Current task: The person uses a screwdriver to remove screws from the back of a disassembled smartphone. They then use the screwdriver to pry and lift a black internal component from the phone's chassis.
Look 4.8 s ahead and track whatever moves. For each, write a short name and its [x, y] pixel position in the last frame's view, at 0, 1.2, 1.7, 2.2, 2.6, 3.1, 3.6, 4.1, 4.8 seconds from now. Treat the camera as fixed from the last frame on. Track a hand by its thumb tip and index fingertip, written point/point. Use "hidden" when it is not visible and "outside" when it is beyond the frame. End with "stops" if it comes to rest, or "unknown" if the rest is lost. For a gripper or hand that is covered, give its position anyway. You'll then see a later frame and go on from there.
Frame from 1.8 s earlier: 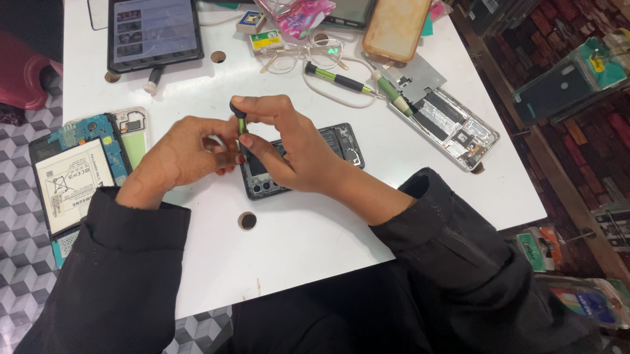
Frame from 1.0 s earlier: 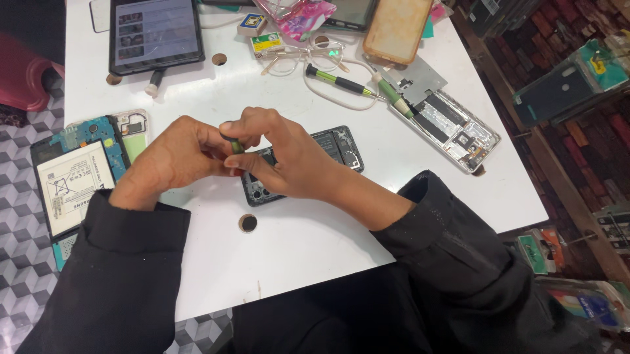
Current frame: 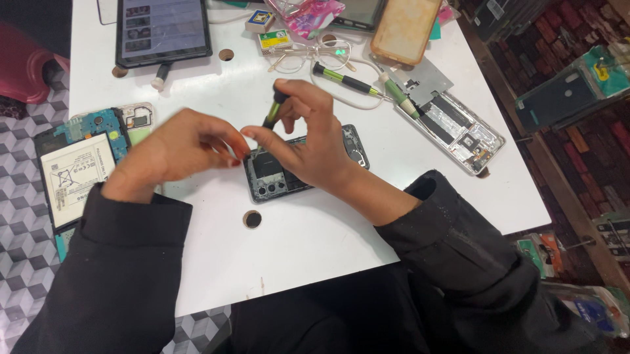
green and black precision screwdriver: [271, 117] [277, 94] [281, 91] [284, 86] [282, 88] [352, 43] [360, 83] [354, 98] [357, 89]
left hand: [229, 162]/[243, 153] [191, 132]/[189, 126] [165, 119]/[165, 115] [194, 131]/[189, 124] [213, 119]/[211, 112] [315, 55]/[313, 81] [312, 84]/[303, 91] [318, 105]/[309, 111] [329, 154]/[325, 112]
right hand: [251, 132]/[286, 83] [259, 101]/[275, 57] [262, 95]/[282, 52] [266, 92]/[291, 48] [264, 94]/[286, 50] [349, 27]/[352, 7] [328, 97]/[323, 80] [321, 111]/[319, 103] [337, 94]/[335, 78]

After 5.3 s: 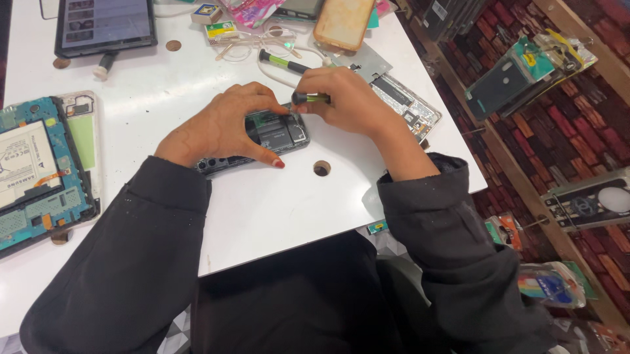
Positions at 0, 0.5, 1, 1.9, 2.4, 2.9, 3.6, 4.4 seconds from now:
green and black precision screwdriver: [319, 98] [313, 114] [310, 119] [307, 120] [307, 119] [306, 119] [341, 64] [304, 65]
left hand: [278, 173]/[283, 118] [278, 172]/[281, 120] [280, 171]/[279, 122] [282, 172]/[277, 125] [282, 171]/[277, 123] [282, 171]/[279, 124] [282, 157]/[286, 129] [279, 154]/[278, 129]
right hand: [301, 110]/[299, 98] [299, 126]/[291, 114] [304, 120]/[292, 118] [304, 119]/[284, 116] [303, 120]/[287, 116] [302, 125]/[286, 116] [329, 41]/[330, 51] [292, 81]/[320, 26]

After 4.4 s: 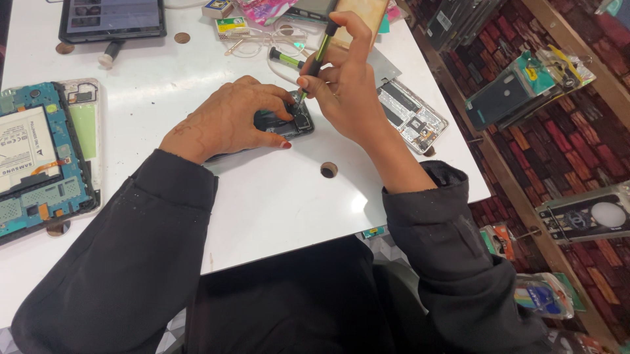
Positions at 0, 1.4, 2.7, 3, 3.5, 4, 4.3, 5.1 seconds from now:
green and black precision screwdriver: [317, 61] [298, 77] [308, 77] [308, 79] [300, 77] [316, 66] [313, 77] [314, 75]
left hand: [285, 150]/[285, 124] [288, 150]/[288, 106] [287, 145]/[287, 125] [288, 146]/[291, 123] [291, 153]/[290, 124] [291, 148]/[292, 127] [291, 148]/[294, 125] [289, 151]/[290, 130]
right hand: [303, 77]/[337, 23] [289, 100]/[307, 45] [309, 67]/[325, 45] [297, 85]/[322, 50] [300, 97]/[307, 36] [313, 88]/[334, 23] [306, 97]/[328, 41] [311, 92]/[324, 46]

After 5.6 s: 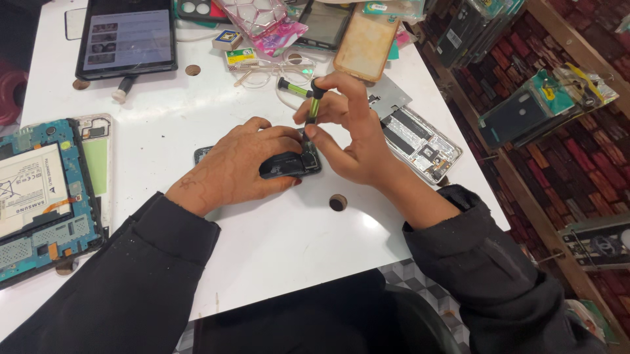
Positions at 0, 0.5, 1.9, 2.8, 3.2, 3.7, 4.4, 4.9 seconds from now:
green and black precision screwdriver: [312, 113] [318, 107] [314, 110] [319, 114] [319, 114] [330, 105] [327, 100] [328, 100]
left hand: [292, 185]/[295, 159] [297, 185]/[295, 164] [299, 187]/[298, 160] [296, 186]/[296, 164] [296, 186]/[297, 163] [296, 187]/[297, 163] [117, 145]/[123, 135] [146, 131]/[153, 125]
right hand: [310, 129]/[322, 85] [307, 127]/[331, 73] [312, 125]/[325, 83] [305, 129]/[329, 81] [304, 128]/[333, 80] [316, 113]/[351, 76] [311, 106]/[345, 65] [313, 105]/[345, 65]

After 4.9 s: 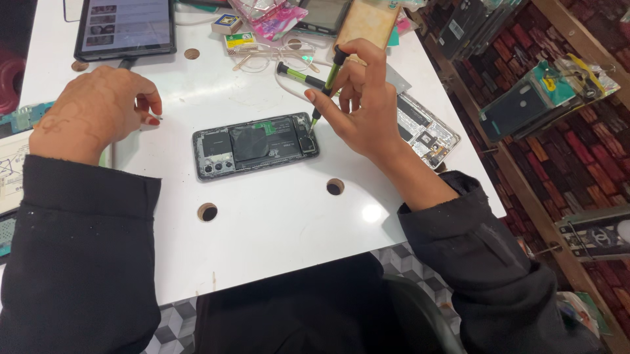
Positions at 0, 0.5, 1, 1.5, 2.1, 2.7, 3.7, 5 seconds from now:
green and black precision screwdriver: [328, 86] [329, 86] [330, 85] [329, 87] [332, 88] [288, 73] [258, 95] [266, 95]
left hand: [143, 114]/[151, 109] [148, 116]/[154, 111] [149, 118]/[157, 113] [144, 113]/[148, 110] [149, 122]/[156, 118] [179, 92]/[190, 77] [215, 86]/[214, 78] [221, 101]/[197, 96]
right hand: [312, 91]/[346, 48] [312, 90]/[348, 48] [314, 88]/[347, 46] [314, 88]/[349, 44] [316, 88]/[351, 45] [280, 77]/[309, 30] [228, 68]/[225, 83] [236, 91]/[231, 92]

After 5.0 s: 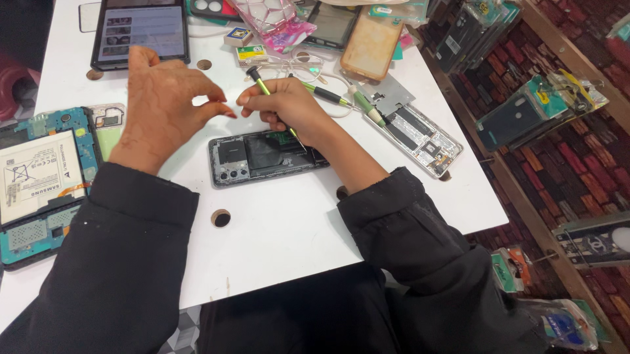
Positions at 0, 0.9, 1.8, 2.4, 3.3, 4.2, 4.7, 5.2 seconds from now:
green and black precision screwdriver: [276, 106] [268, 111] [261, 150] [261, 150] [258, 153] [254, 145] [264, 98] [254, 112]
left hand: [233, 111]/[212, 105] [230, 166]/[218, 140] [228, 163]/[220, 139] [228, 163]/[220, 139] [228, 162]/[221, 138] [227, 161]/[224, 139] [234, 167]/[223, 142] [234, 167]/[222, 142]
right hand: [248, 102]/[242, 103] [247, 138]/[243, 134] [252, 168]/[248, 161] [251, 168]/[245, 162] [253, 170]/[254, 161] [248, 160]/[252, 156] [247, 87]/[242, 61] [246, 102]/[259, 69]

